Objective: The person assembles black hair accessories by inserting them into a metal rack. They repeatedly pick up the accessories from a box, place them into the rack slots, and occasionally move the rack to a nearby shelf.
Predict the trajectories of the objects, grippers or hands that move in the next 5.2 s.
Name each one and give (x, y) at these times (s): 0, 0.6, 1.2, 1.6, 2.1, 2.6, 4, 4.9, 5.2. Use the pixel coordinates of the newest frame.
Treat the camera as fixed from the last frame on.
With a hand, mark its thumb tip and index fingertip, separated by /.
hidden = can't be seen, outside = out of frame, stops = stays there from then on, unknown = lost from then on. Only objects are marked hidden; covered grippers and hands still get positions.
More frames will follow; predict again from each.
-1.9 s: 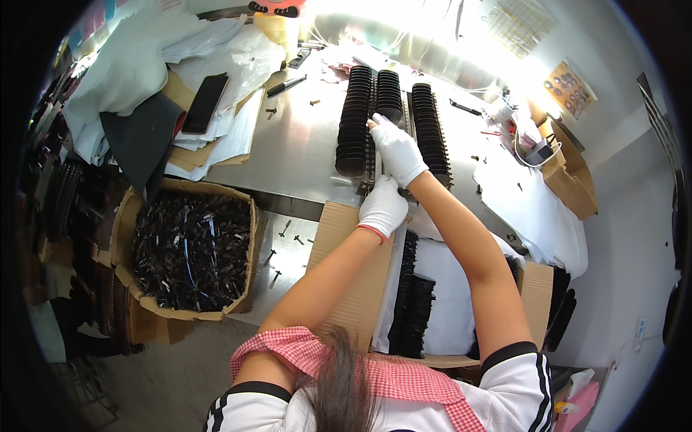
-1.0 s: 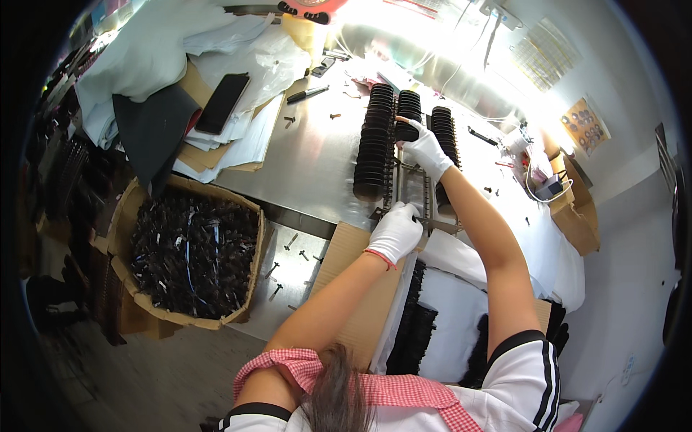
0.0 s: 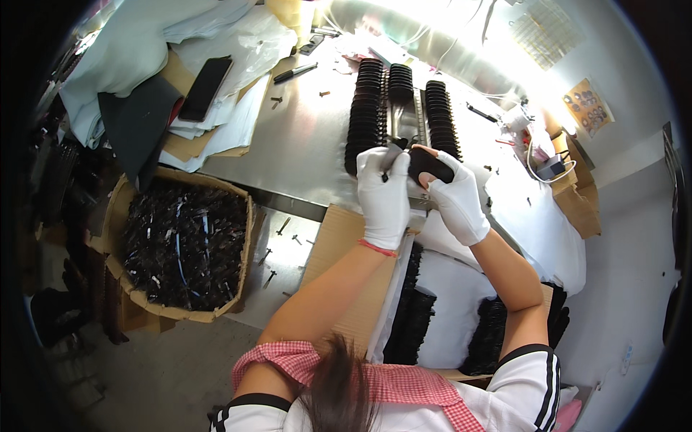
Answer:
stack of dark lenses: (429, 167) (398, 186) (412, 192) (408, 202) (406, 174) (403, 207) (453, 265) (484, 288) (505, 285)
single dark lens: (391, 158) (308, 148) stops
left hand: (404, 161)/(396, 156) (350, 169)/(334, 155) (423, 195)/(418, 189) (412, 208)/(411, 202) (401, 150)/(400, 143) (414, 207)/(410, 201) (462, 257)/(464, 236) (489, 275)/(491, 277) (444, 245)/(455, 232)
right hand: (422, 180)/(415, 148) (389, 185)/(374, 156) (401, 96)/(415, 82) (388, 105)/(386, 84) (410, 163)/(400, 141) (382, 77)/(405, 66) (437, 276)/(465, 248) (480, 291)/(483, 284) (483, 293)/(488, 281)

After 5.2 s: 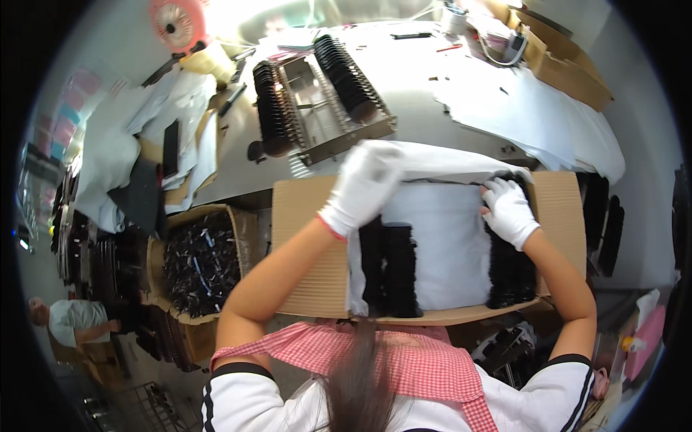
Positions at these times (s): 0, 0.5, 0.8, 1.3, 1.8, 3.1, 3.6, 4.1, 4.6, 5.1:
stack of dark lenses: (270, 108) (270, 108) (270, 108) (270, 108) (267, 98) (327, 117) (328, 121) (321, 120) (318, 138) (295, 123)
left hand: (387, 170)/(390, 153) (302, 142)/(285, 132) (312, 151)/(307, 149) (302, 147)/(297, 146) (279, 127)/(259, 108) (273, 104)/(260, 92) (278, 101)/(275, 101) (272, 112)/(264, 99) (276, 95)/(275, 101) (292, 121)/(295, 128)
right hand: (483, 207)/(484, 191) (329, 151)/(330, 146) (337, 145)/(338, 146) (303, 169)/(298, 113) (317, 145)/(315, 127) (314, 134)/(317, 111) (318, 135)/(318, 109) (307, 134)/(310, 114) (313, 151)/(312, 136) (283, 144)/(287, 103)

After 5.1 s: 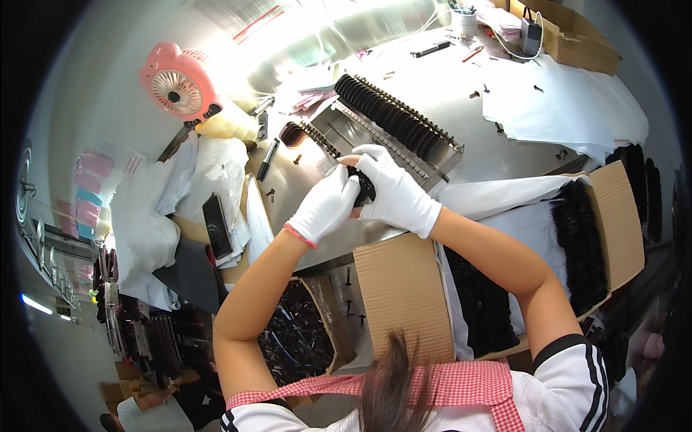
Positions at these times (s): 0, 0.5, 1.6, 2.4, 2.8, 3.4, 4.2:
stack of dark lenses: (362, 186) (399, 184) (503, 252) (488, 248) hidden hidden hidden
stack of dark lenses: (389, 117) (389, 117) (389, 117) (389, 117) (387, 114) (378, 101) (410, 157)
left hand: (355, 181)/(357, 186) (302, 137)/(293, 117) (493, 233)/(486, 211) (496, 243)/(485, 224) (426, 145)/(387, 129) (418, 133)/(407, 132) (392, 131)/(361, 115)
right hand: (355, 211)/(348, 165) (394, 204)/(382, 179) (469, 271)/(491, 196) (524, 224)/(513, 209) (408, 217)/(402, 196) (395, 224)/(385, 203) (407, 174)/(401, 152)

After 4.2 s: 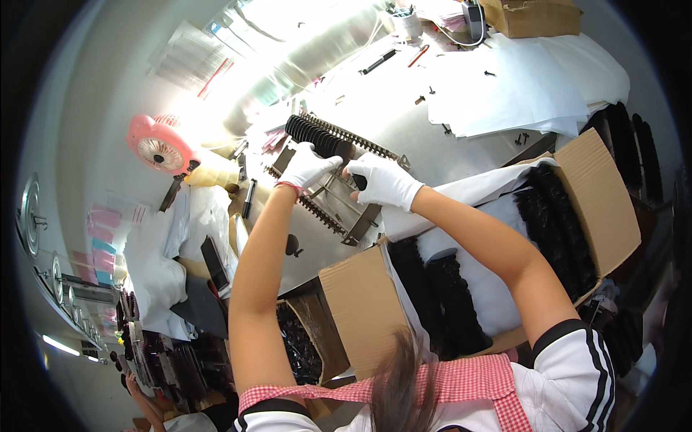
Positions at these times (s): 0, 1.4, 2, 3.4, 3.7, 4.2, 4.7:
stack of dark lenses: (358, 180) (346, 163) (347, 170) (342, 167) (350, 157) (364, 282) (374, 331)
left hand: (340, 159)/(314, 148) (324, 137)/(303, 135) (331, 124)/(327, 125) (318, 103)/(312, 94) (323, 146)/(322, 144) (376, 286)/(361, 249) (397, 339)/(385, 297)
right hand: (357, 197)/(348, 178) (340, 179)/(332, 153) (340, 183)/(339, 164) (341, 180)/(334, 151) (335, 176)/(345, 136) (376, 300)/(343, 262) (367, 330)/(355, 317)

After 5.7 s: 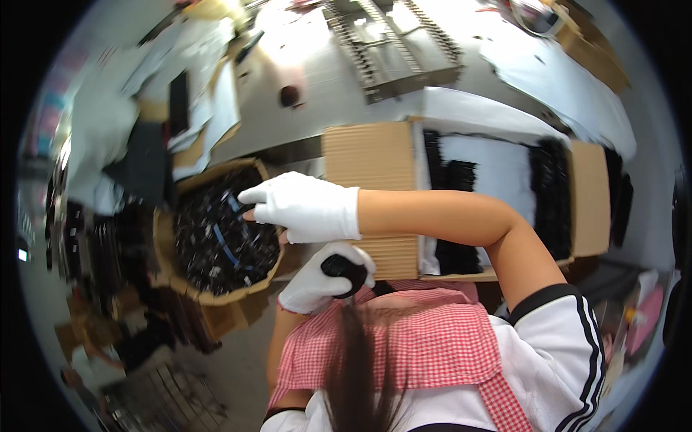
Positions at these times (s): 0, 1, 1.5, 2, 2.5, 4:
metal slotted rack: (391, 43) (391, 43) (391, 43) (387, 37) (325, 21) (176, 234)
stack of dark lenses: (343, 274) (445, 163) (445, 167) (454, 157) hidden hidden
thin white strip: (391, 38) (391, 38) (391, 38) (381, 25) hidden (363, 135)
left hand: (350, 286)/(360, 259) (466, 161)/(451, 151) (463, 149)/(449, 142) (464, 158)/(447, 141) (320, 109)/(233, 70) (175, 252)/(148, 218)
right hand: (281, 228)/(254, 209) (498, 151)/(476, 149) (495, 91)/(489, 75) (400, 91)/(401, 74) outside/(407, 4) (384, 62)/(374, 62)

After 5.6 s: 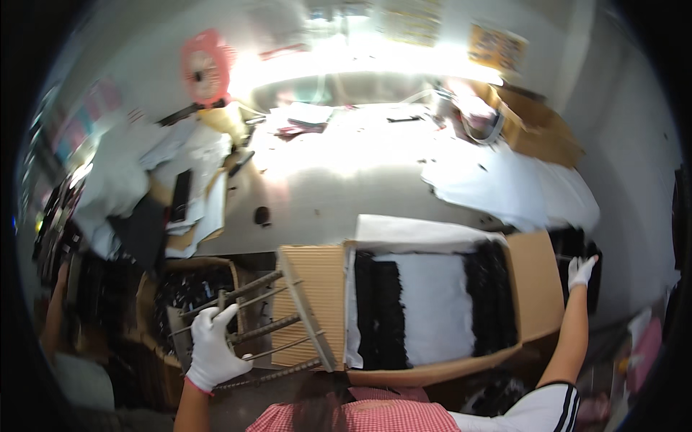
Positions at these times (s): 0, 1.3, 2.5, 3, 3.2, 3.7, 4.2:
metal slotted rack: (257, 324) (76, 58) hidden hidden hidden hidden hidden
single dark lens: (262, 216) (262, 216) (259, 215) (260, 218) (219, 321) (209, 353) (194, 371)
left hand: (247, 357)/(232, 309) (189, 336)/(184, 317) (235, 365)/(233, 349) (235, 349)/(231, 332) (226, 341)/(222, 326) (219, 350)/(233, 356) (209, 366)/(224, 369)

